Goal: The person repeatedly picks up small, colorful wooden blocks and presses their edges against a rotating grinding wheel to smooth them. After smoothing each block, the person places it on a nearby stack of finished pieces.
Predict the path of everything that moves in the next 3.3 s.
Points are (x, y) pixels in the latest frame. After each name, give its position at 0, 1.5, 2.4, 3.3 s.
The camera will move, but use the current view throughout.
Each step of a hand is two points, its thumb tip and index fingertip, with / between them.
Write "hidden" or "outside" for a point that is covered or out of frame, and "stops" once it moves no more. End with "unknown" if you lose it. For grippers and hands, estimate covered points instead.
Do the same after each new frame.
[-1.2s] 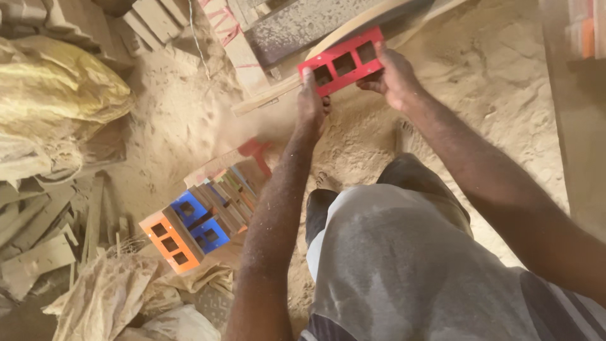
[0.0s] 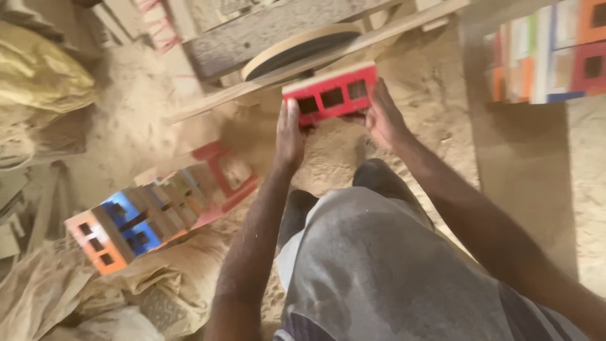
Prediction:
red wooden block with three square holes: (330, 95) (372, 112) (270, 72) (457, 49)
left hand: (289, 101)/(304, 102) (339, 125)/(346, 100) (236, 87)/(243, 90) (396, 116)/(395, 105)
right hand: (374, 87)/(363, 76) (416, 83)/(399, 86) (292, 59)/(320, 51) (504, 45)/(475, 28)

